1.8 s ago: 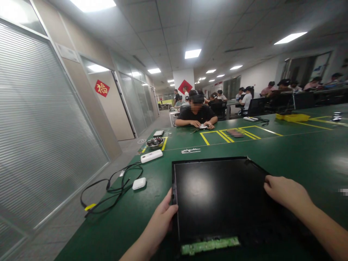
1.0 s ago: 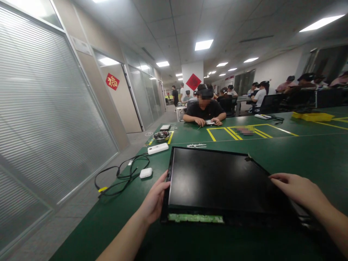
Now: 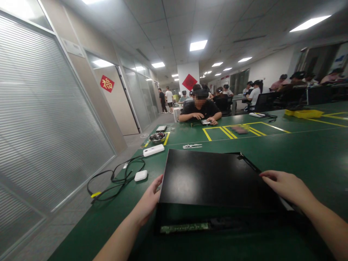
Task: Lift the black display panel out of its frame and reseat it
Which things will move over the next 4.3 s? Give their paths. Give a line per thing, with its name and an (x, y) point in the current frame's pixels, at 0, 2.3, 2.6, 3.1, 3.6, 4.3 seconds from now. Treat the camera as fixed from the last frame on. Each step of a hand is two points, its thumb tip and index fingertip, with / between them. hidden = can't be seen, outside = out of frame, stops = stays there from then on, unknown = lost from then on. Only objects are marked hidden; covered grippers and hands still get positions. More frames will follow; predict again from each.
black display panel: (212, 178) hidden (312, 161) (291, 158) (291, 157) (303, 156)
left hand: (169, 183)/(166, 173) (173, 193)/(175, 185) (173, 195)/(176, 188) (169, 193)/(173, 185) (173, 196)/(172, 183) (172, 196)/(172, 185)

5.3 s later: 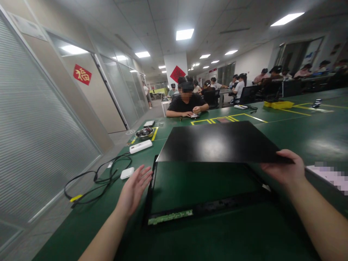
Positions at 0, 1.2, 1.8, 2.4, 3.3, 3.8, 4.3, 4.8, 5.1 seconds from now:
black display panel: (219, 143) (186, 175) (195, 174) (197, 173) (198, 173) (196, 172) (197, 175) stops
left hand: (140, 170)/(145, 166) (140, 175)/(141, 167) (149, 175)/(152, 169) (154, 172)/(154, 166) (154, 176)/(154, 169) (153, 174)/(153, 166) (156, 178)/(151, 170) (155, 182)/(145, 170) (157, 183)/(146, 171)
right hand: (272, 151)/(268, 143) (241, 163)/(240, 160) (250, 161)/(248, 160) (250, 162)/(248, 163) (246, 163)/(247, 165) stops

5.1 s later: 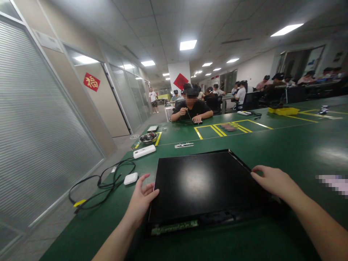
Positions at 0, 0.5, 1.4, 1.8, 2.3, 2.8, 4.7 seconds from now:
black display panel: (202, 184) (205, 183) (205, 184) (206, 185) (206, 184) (205, 181) (204, 175)
left hand: (161, 189)/(150, 176) (159, 197)/(161, 188) (153, 226)/(159, 215) (153, 226)/(158, 226) (158, 202)/(160, 197) (158, 195)/(157, 185) (159, 188)/(159, 172)
right hand: (251, 172)/(252, 174) (251, 172)/(252, 174) (250, 173)/(250, 175) (251, 173)/(251, 174) (253, 169)/(253, 172) (242, 177)/(238, 169) unknown

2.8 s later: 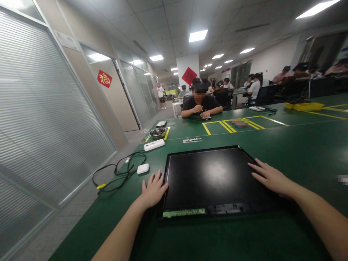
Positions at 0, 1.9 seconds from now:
left hand: (168, 186)/(167, 177) (169, 178)/(169, 164)

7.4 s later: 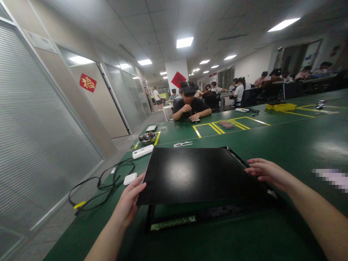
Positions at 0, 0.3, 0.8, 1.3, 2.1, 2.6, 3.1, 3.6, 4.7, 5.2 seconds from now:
black display panel: (196, 175) (199, 175) (200, 176) (201, 176) (203, 178) (203, 179) stops
left hand: (149, 182)/(151, 172) (154, 186)/(154, 173) (156, 187)/(156, 175) (158, 189)/(157, 176) (161, 192)/(157, 180) (159, 191)/(158, 179) (158, 193)/(158, 184) (159, 198)/(161, 188) (153, 221)/(161, 208) (154, 223)/(160, 220)
right hand: (249, 165)/(248, 162) (249, 164)/(251, 162) (251, 165)/(251, 163) (246, 167)/(246, 168) (246, 168)/(245, 169) (247, 169)/(245, 170) (247, 169)/(245, 170) (247, 169)/(245, 170) (249, 169)/(248, 172) (250, 169)/(248, 172)

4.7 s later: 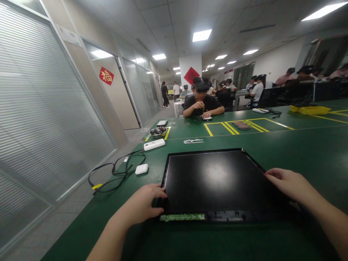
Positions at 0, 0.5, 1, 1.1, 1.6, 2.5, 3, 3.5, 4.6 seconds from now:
black display panel: (214, 180) (214, 180) (213, 180) (213, 179) (213, 180) (213, 180) (212, 177) (211, 175) (214, 167)
left hand: (162, 212)/(170, 201) (163, 213)/(169, 212) (160, 211)/(170, 212) (159, 211)/(168, 211) (166, 193)/(170, 185) (163, 187)/(162, 178) (165, 180)/(164, 168) (167, 178)/(159, 166) (164, 187)/(166, 163)
right hand: (266, 174)/(264, 178) (267, 175)/(264, 178) (267, 175)/(263, 178) (266, 176)/(263, 179) (249, 178)/(243, 165) (248, 182)/(243, 172) (252, 181)/(246, 171) (252, 180)/(246, 170) (265, 166)/(259, 163)

